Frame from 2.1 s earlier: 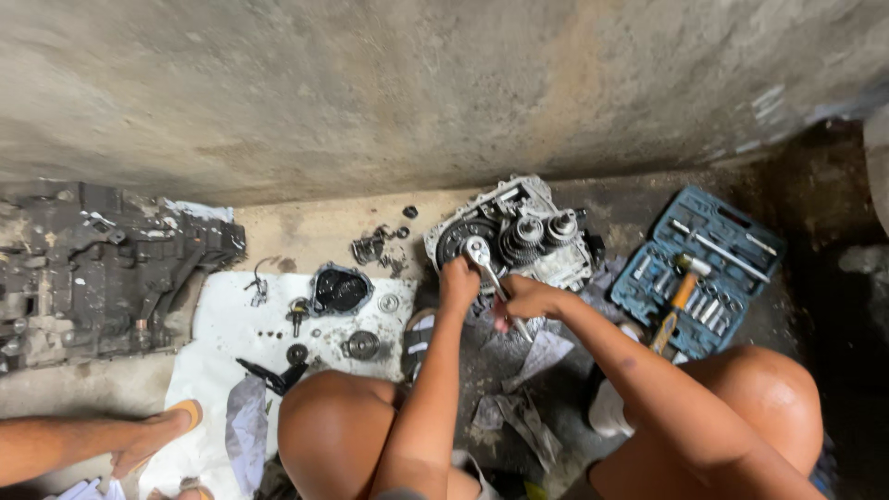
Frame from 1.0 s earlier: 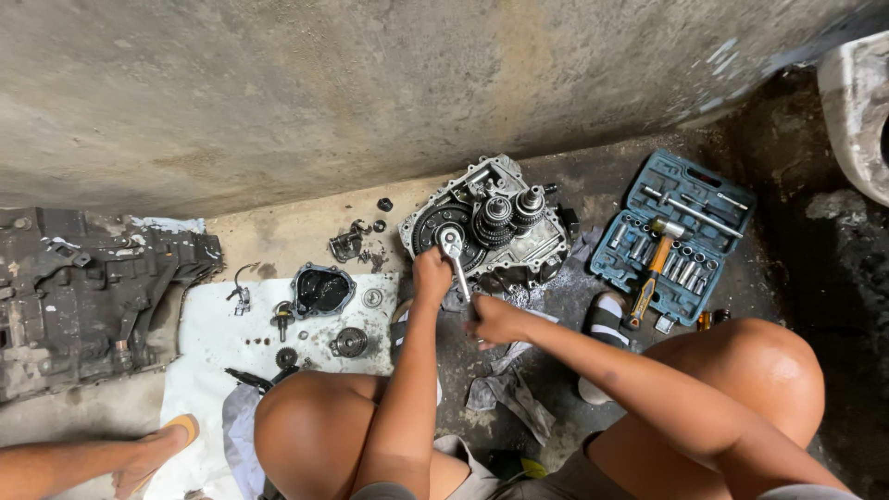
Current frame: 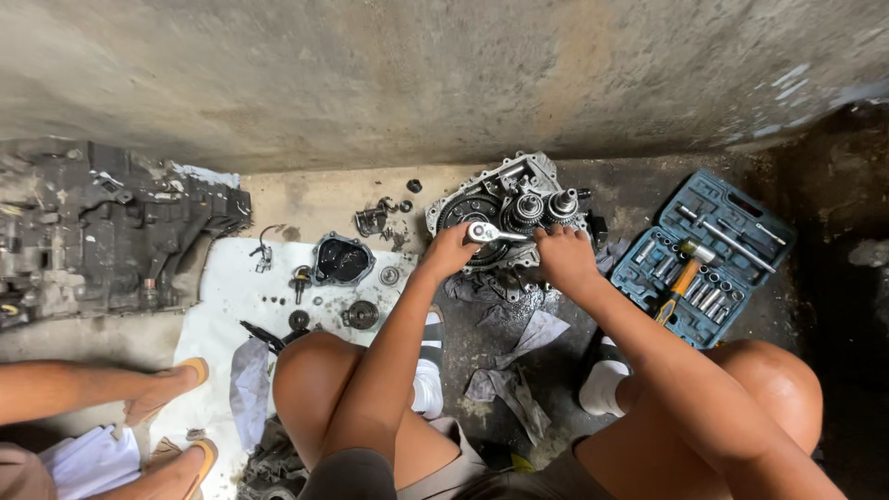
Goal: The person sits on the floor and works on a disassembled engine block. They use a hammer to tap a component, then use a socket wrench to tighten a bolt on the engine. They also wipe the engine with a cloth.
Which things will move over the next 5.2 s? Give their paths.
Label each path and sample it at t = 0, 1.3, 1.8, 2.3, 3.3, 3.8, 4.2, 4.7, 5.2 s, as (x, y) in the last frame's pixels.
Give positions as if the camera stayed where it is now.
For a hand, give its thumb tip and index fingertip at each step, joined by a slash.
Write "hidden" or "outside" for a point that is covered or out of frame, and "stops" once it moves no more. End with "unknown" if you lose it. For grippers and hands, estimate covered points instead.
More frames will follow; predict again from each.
chrome ratchet socket wrench: (522, 237) (514, 258) (491, 279) (510, 259) (483, 277) (514, 257) (517, 247) (491, 277) (503, 274)
right hand: (526, 271)/(536, 238) (523, 276)/(515, 261) (486, 303)/(497, 291) (502, 288)/(517, 270) (472, 294)/(478, 286) (521, 276)/(520, 261) (534, 269)/(523, 252) (488, 308)/(494, 302) (503, 295)/(512, 292)

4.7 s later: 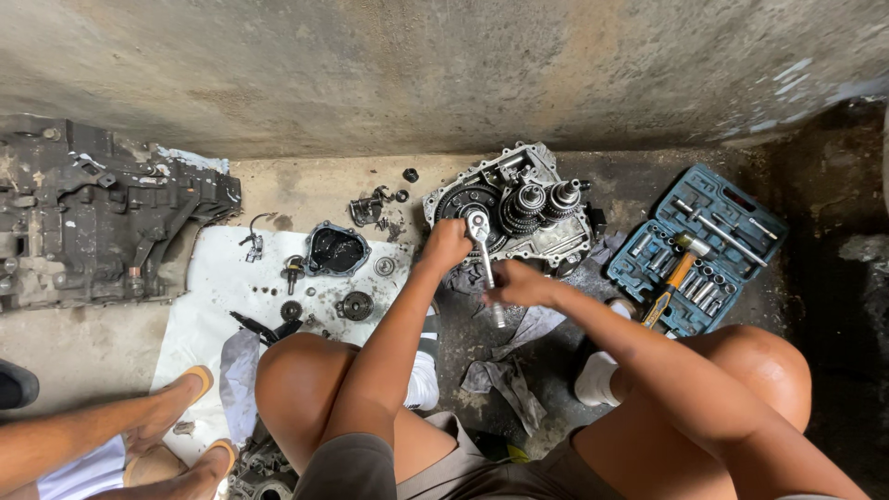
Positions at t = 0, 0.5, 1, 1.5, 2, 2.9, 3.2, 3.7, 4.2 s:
chrome ratchet socket wrench: (488, 268) (499, 265) (520, 221) (512, 243) (495, 266) (516, 217) (492, 270) (515, 230) (517, 222)
right hand: (484, 299)/(490, 293) (499, 286)/(508, 283) (544, 233)/(532, 214) (518, 257)/(513, 247) (488, 280)/(498, 278) (529, 229)/(519, 215) (484, 275)/(488, 273) (517, 249)/(516, 237) (523, 234)/(519, 226)

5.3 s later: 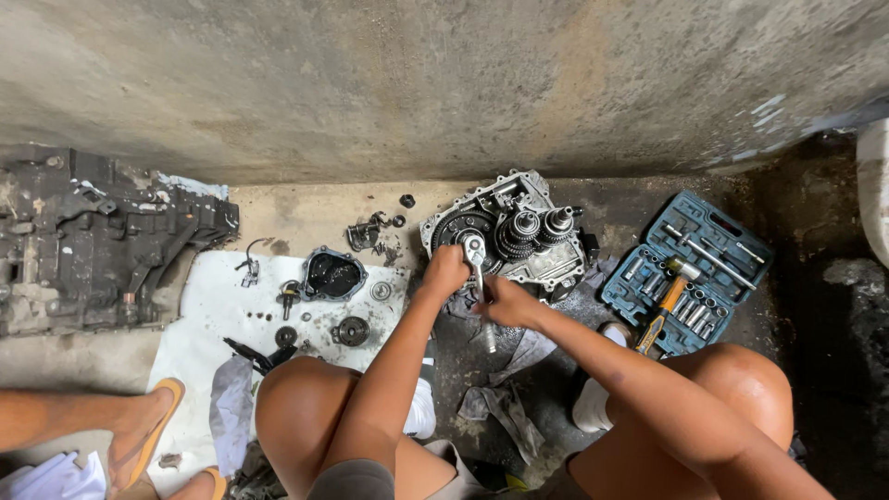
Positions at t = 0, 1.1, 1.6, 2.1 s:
chrome ratchet socket wrench: (482, 293) (506, 278) (518, 247) (516, 260)
right hand: (474, 308)/(481, 298) (503, 289)/(503, 281) (524, 257)/(514, 245) (519, 274)/(513, 264)

